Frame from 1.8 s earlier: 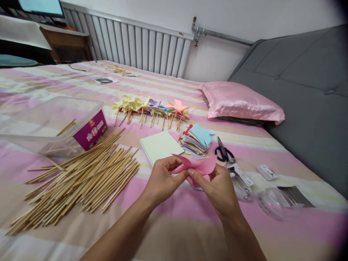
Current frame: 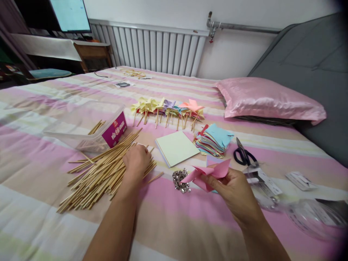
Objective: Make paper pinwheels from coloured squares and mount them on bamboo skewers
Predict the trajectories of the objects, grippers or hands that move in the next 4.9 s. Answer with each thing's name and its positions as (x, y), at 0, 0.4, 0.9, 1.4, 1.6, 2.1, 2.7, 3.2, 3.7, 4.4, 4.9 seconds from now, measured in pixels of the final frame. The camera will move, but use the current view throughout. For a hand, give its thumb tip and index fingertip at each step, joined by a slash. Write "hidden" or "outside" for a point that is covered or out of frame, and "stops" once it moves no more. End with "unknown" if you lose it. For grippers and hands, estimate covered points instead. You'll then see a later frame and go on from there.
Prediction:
pink paper pinwheel: (207, 175) (210, 174) (212, 173) (226, 184) (220, 188) (215, 181) (213, 178) (214, 178) (214, 179) (217, 177) (224, 158)
bamboo skewer: (146, 148) (150, 145) (158, 144) (186, 144) (174, 154) (175, 163) (177, 165) (176, 165) (174, 165) (178, 167) (189, 160)
left hand: (149, 154)/(148, 155) (151, 147)/(151, 148) (161, 135)/(159, 133) (185, 147)/(187, 146) (185, 155)/(190, 155) (188, 165)/(195, 166) (190, 166)/(193, 169) (189, 166)/(192, 170) (188, 167)/(192, 171) (191, 170)/(197, 175) (188, 161)/(190, 168)
right hand: (202, 174)/(199, 172) (203, 172)/(199, 172) (207, 171)/(198, 172) (220, 177)/(220, 182) (223, 181)/(222, 178) (224, 177)/(216, 174) (221, 172)/(217, 171) (221, 173)/(217, 172) (222, 173)/(218, 170) (224, 173)/(229, 172) (231, 160)/(245, 146)

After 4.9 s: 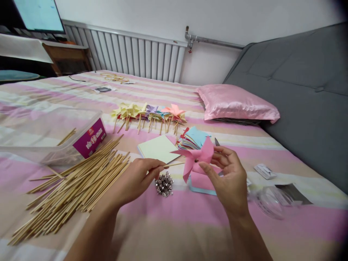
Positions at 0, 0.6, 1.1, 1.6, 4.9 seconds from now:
pink paper pinwheel: (196, 160) (200, 139) (201, 141) (171, 125) (206, 180)
bamboo skewer: (166, 166) (190, 169) (192, 173) (171, 159) (192, 224)
left hand: (164, 167)/(168, 174) (196, 172)/(197, 173) (198, 173)/(198, 176) (177, 159)/(176, 160) unknown
right hand: (202, 162)/(214, 148) (228, 150)/(218, 146) (207, 156)/(204, 156) (172, 184)/(170, 179) (175, 255)/(179, 240)

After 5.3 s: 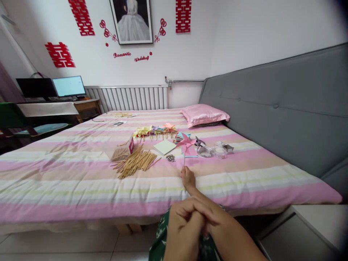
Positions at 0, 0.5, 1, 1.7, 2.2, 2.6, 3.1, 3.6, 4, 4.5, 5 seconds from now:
pink paper pinwheel: (186, 144) (184, 143) (180, 139) (176, 142) (175, 142) (178, 142) (178, 142) (179, 142) (179, 143) stops
bamboo skewer: (184, 160) (183, 161) (180, 156) (176, 157) (175, 158) (177, 157) (177, 156) (177, 157) stops
left hand: (206, 211)/(217, 226) (180, 164)/(180, 162) (181, 161)/(180, 157) (177, 159)/(178, 162) (176, 160)/(178, 161) (179, 159)/(179, 162) stops
right hand: (180, 170)/(181, 167) (180, 167)/(180, 170) (180, 162)/(177, 167) (185, 156)/(186, 150) (183, 134)/(185, 132) (185, 144)/(186, 143) (183, 145)/(184, 143) (184, 143)/(183, 140) (182, 143)/(188, 140) (180, 143)/(181, 143) (179, 143)/(181, 145)

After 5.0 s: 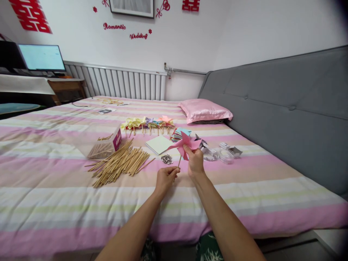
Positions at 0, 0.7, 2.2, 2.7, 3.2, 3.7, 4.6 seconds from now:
right hand: (183, 145)/(185, 148) (196, 143)/(193, 134) (190, 146)/(188, 138) (196, 145)/(193, 139) (191, 146)/(188, 139) (184, 143)/(182, 146) (181, 143)/(180, 145)

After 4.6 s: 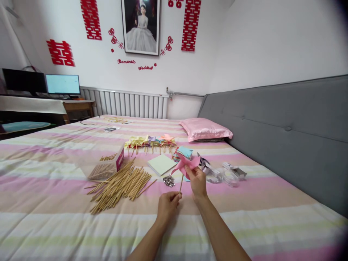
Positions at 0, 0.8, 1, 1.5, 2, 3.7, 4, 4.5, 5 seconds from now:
pink paper pinwheel: (185, 165) (181, 161) (181, 162) (181, 160) (181, 161) (169, 157) (177, 155) (177, 155) (174, 155)
bamboo skewer: (181, 186) (178, 183) (179, 183) (178, 182) (178, 182) (170, 175) (179, 181) stops
left hand: (182, 194)/(182, 199) (182, 198)/(179, 206) (181, 198)/(178, 206) (182, 198)/(180, 205) (182, 197)/(181, 203) (165, 193)/(168, 195) (162, 207)/(163, 204) (163, 226)/(162, 212) (163, 222)/(164, 211)
right hand: (185, 165)/(185, 167) (184, 186)/(180, 191) (183, 187)/(180, 192) (184, 187)/(180, 191) (184, 188)/(180, 191) (169, 197)/(171, 193) (177, 199)/(176, 196) (176, 202)/(177, 199) (176, 199)/(177, 197)

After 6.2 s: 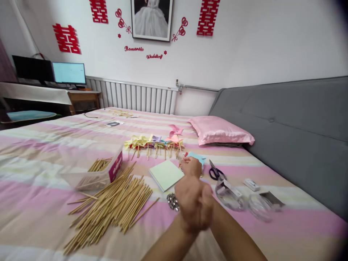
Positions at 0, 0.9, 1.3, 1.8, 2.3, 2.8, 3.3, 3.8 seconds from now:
left hand: (204, 191)/(211, 198) (205, 197)/(208, 193) (200, 190)/(202, 186) (168, 164)/(173, 172) (178, 169)/(180, 177) (183, 170)/(183, 180) (184, 171)/(184, 181) (191, 173)/(195, 176)

